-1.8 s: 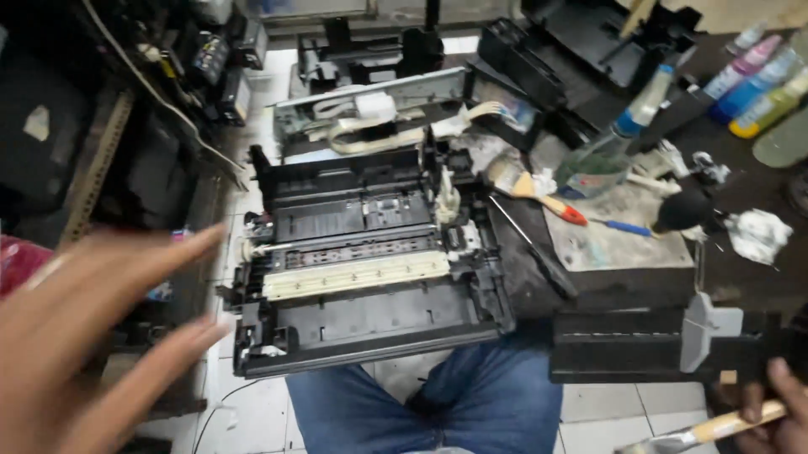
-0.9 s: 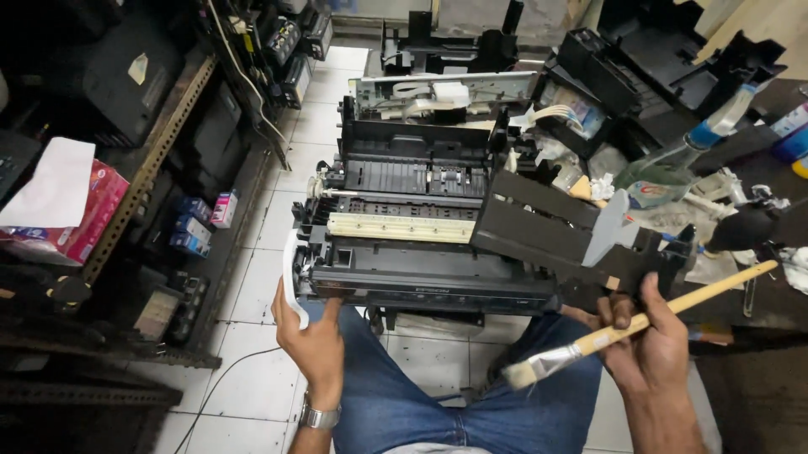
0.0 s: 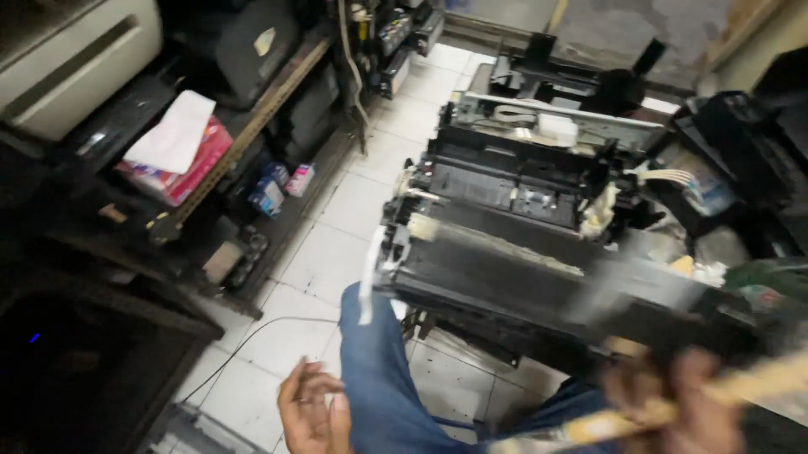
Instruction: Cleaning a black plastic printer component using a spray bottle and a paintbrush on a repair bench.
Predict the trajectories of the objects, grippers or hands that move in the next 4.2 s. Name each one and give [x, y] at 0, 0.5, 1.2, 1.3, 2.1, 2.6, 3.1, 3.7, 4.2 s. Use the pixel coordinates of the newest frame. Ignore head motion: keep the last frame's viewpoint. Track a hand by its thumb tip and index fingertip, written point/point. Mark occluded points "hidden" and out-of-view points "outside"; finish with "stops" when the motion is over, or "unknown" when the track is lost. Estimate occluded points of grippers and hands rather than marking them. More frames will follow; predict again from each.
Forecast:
black plastic paper tray with grey slider: [370, 286] [216, 255] [204, 219] [208, 213] [209, 200] [226, 206] [242, 210] [254, 212] [257, 206]
long wooden-handled paintbrush: [520, 344] [419, 281] [397, 219] [393, 189] [401, 213] [393, 171] [396, 138] [394, 133] [386, 154]
left hand: [342, 388]/[299, 356] [234, 272]/[234, 290] [222, 231]/[230, 238] [226, 225]/[227, 235] [222, 209]/[229, 248] [232, 219]/[240, 233] [241, 226]/[246, 243] [242, 224]/[254, 209] [241, 218]/[254, 202]

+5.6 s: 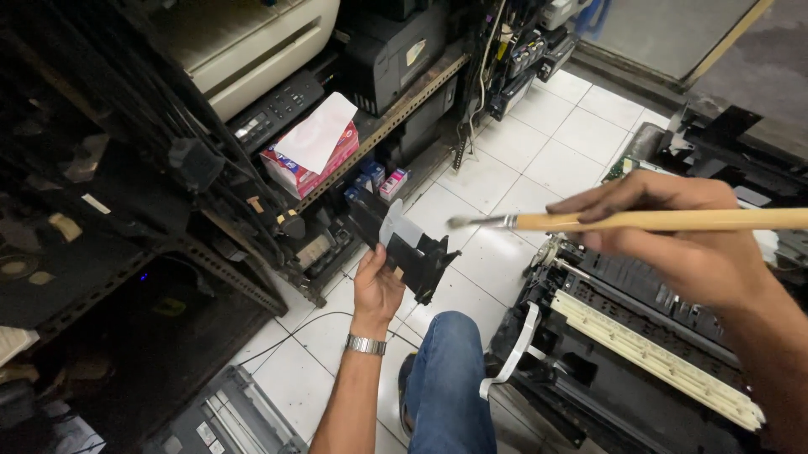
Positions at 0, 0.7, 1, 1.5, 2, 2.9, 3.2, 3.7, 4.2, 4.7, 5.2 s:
black plastic paper tray with grey slider: [399, 245] [410, 227] [412, 229] [413, 229] [404, 224] [385, 227] [402, 225] [417, 238] [414, 226] [415, 224] [430, 227]
long wooden-handled paintbrush: [638, 221] [652, 281] [665, 293] [668, 305] [698, 294] [641, 313] [660, 304] [646, 288] [625, 356] [628, 359] [657, 330]
left hand: [383, 247]/[393, 237] [395, 234]/[401, 242] [397, 237]/[408, 230] [399, 235]/[411, 224] [394, 236]/[395, 253] [408, 241]/[399, 217] [416, 250]/[408, 236] [433, 252]/[445, 237] [427, 247]/[419, 229] [421, 248]/[424, 250] [435, 248]/[435, 265]
right hand: [582, 243]/[580, 228] [584, 291]/[585, 289] [586, 287]/[589, 290] [585, 294]/[592, 300] [612, 256]/[609, 261] [549, 263]/[537, 254] [556, 251]/[550, 247] [544, 215]/[537, 210] [527, 295]/[517, 279] [543, 317]/[524, 301] [562, 287]/[550, 266]

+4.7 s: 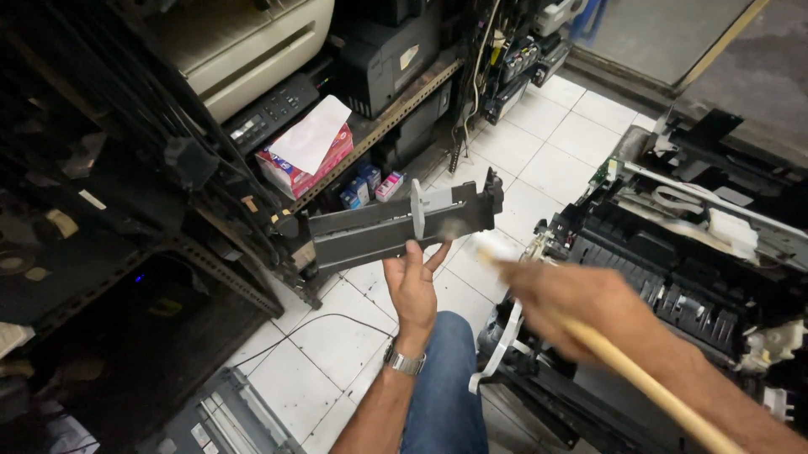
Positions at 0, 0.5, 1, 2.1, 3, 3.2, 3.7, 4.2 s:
black plastic paper tray with grey slider: [404, 224] [418, 227] [426, 228] [449, 229] [434, 229] [424, 234] [388, 245] [410, 243]
long wooden-handled paintbrush: [600, 347] [625, 317] [539, 336] [604, 329] [611, 332] [661, 317] [611, 317] [587, 250]
left hand: [409, 248]/[412, 250] [423, 247]/[424, 264] [432, 257]/[429, 270] [450, 264]/[454, 274] [440, 254]/[439, 249] [424, 249]/[419, 226] [331, 235]/[385, 222] [385, 225]/[424, 201]
right hand: [521, 308]/[503, 294] [538, 279]/[526, 259] [469, 302]/[450, 296] [495, 296]/[483, 287] [511, 293]/[497, 285] [556, 264]/[540, 256] [518, 277]/[512, 258] [499, 304]/[490, 296]

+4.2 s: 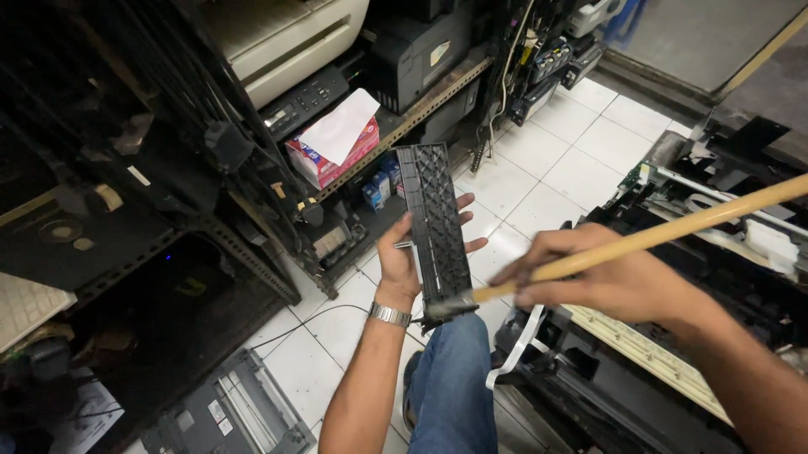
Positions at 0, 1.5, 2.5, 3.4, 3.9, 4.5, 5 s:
black plastic paper tray with grey slider: [434, 233] [449, 245] [450, 244] [439, 197] [443, 189] [437, 182] [435, 184]
long wooden-handled paintbrush: [619, 247] [634, 268] [668, 246] [643, 304] [635, 303] [646, 318] [644, 307]
left hand: [412, 214]/[451, 193] [442, 233]/[465, 222] [430, 234]/[469, 217] [419, 180]/[459, 166] [423, 170]/[459, 158] [430, 165]/[444, 148] [419, 165]/[452, 152]
right hand: [524, 297]/[515, 288] [522, 249]/[510, 236] [547, 231]/[542, 222] [513, 313]/[503, 304] [513, 313]/[502, 307] [519, 309]/[511, 295] [520, 295]/[516, 284]

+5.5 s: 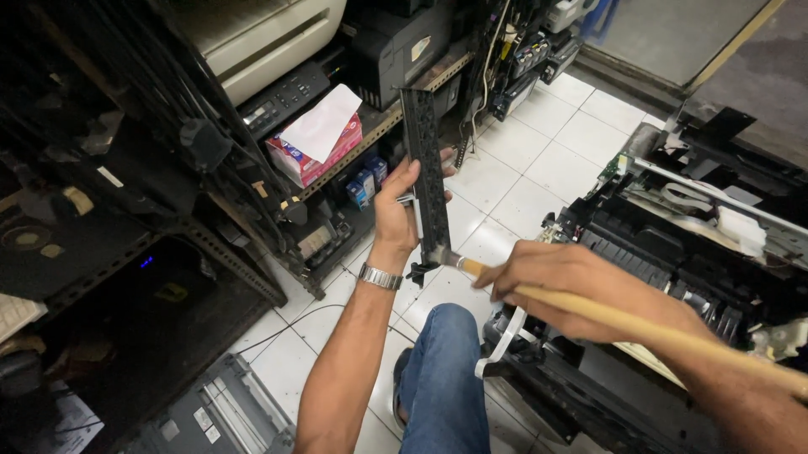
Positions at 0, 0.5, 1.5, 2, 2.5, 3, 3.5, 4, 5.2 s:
black plastic paper tray with grey slider: [425, 180] [427, 184] [444, 193] [452, 203] [450, 215] [443, 205] [446, 196] [432, 190] [444, 188]
long wooden-handled paintbrush: [625, 323] [623, 308] [621, 271] [640, 262] [649, 199] [670, 243] [686, 230] [667, 271] [587, 221]
left hand: [418, 165]/[436, 147] [410, 167]/[442, 156] [426, 174]/[463, 165] [434, 185]/[476, 180] [433, 197]/[472, 184] [423, 185]/[468, 173] [421, 181]/[465, 165] [410, 169]/[453, 154] [472, 202]/[419, 148]
right hand: [507, 297]/[489, 296] [525, 294]/[525, 307] [535, 269]/[541, 293] [551, 249]/[555, 274] [559, 189]/[553, 214] [544, 273]/[549, 282] [561, 252]/[557, 262] [542, 283]/[551, 295] [541, 198]/[525, 182]

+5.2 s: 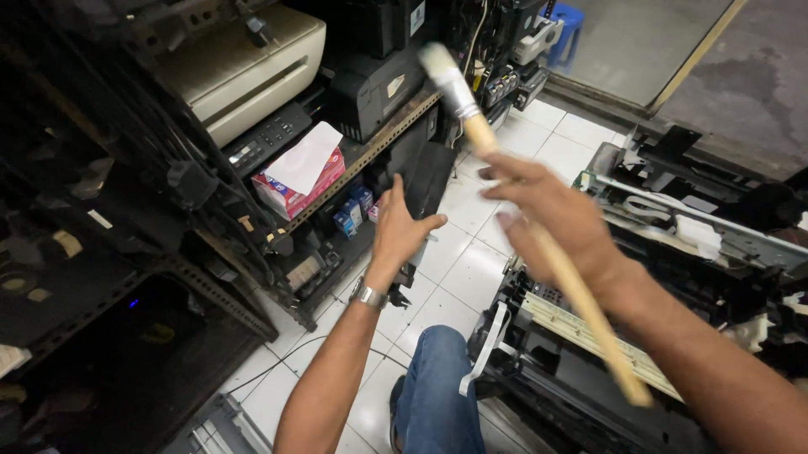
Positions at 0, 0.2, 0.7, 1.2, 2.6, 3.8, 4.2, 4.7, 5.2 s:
black plastic paper tray with grey slider: [420, 212] [422, 205] [419, 228] [435, 220] [417, 170] [471, 188] [529, 202] [463, 204] [462, 203]
long wooden-handled paintbrush: [540, 233] [512, 251] [496, 247] [529, 248] [489, 267] [615, 224] [716, 236] outside outside
left hand: [447, 224]/[396, 177] [452, 217]/[411, 172] [422, 193]/[419, 184] [437, 184]/[441, 177] [405, 180]/[385, 168] [457, 189]/[366, 144] [429, 193]/[396, 161] [404, 204]/[396, 222] [408, 216]/[393, 211]
right hand: [499, 215]/[483, 202] [480, 232]/[469, 233] [466, 228]/[462, 225] [499, 227]/[490, 231] [465, 251]/[461, 235] [541, 196]/[544, 200] [606, 197]/[605, 195] outside outside

